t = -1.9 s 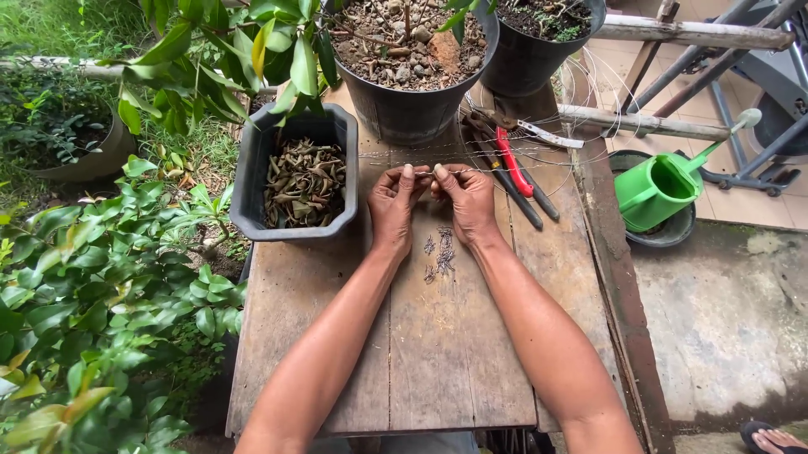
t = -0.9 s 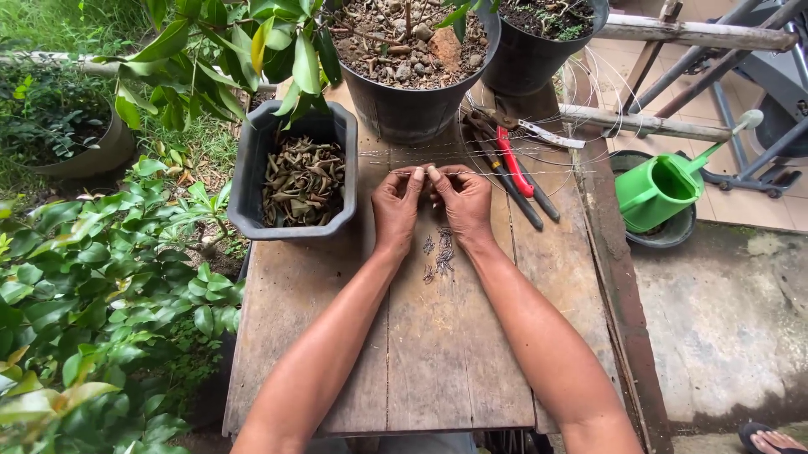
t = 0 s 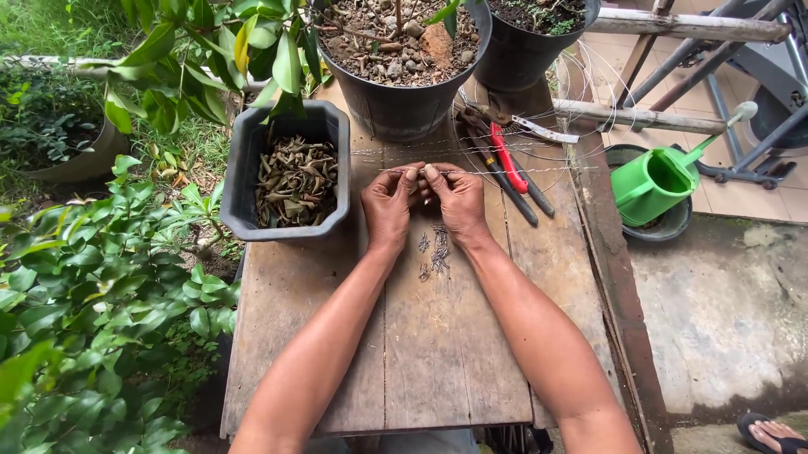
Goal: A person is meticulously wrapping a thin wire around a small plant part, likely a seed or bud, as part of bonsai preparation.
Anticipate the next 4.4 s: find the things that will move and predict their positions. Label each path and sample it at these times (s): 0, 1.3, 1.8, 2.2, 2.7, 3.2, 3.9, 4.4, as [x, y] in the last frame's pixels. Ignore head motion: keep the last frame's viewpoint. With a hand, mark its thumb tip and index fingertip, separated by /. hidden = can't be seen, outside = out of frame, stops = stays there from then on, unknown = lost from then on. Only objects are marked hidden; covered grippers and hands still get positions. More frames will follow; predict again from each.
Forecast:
left hand: [416, 167]/[418, 168] [397, 163]/[404, 164] [402, 165]/[408, 164] [403, 165]/[410, 163] [415, 172]/[413, 167] [403, 162]/[416, 161] [416, 168]/[419, 164] [414, 166]/[419, 164]

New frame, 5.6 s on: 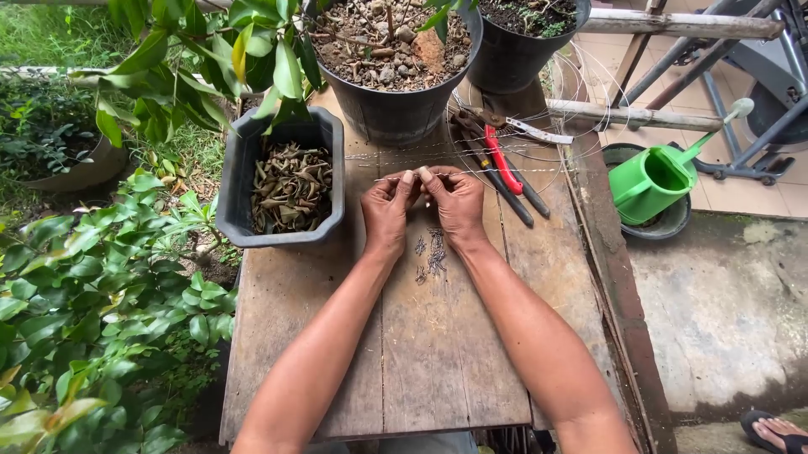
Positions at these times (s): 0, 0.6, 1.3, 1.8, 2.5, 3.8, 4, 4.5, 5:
left hand: [411, 173]/[416, 170] [416, 171]/[416, 168] [406, 171]/[405, 167] [412, 173]/[414, 170] [411, 172]/[414, 169] [409, 171]/[411, 163] [397, 166]/[408, 160] stops
right hand: [421, 168]/[425, 173] [425, 166]/[422, 170] [430, 162]/[428, 170] [423, 168]/[423, 172] [433, 161]/[432, 169] [439, 159]/[438, 169] [439, 159]/[439, 167] [436, 163]/[437, 169] [432, 166]/[436, 172]

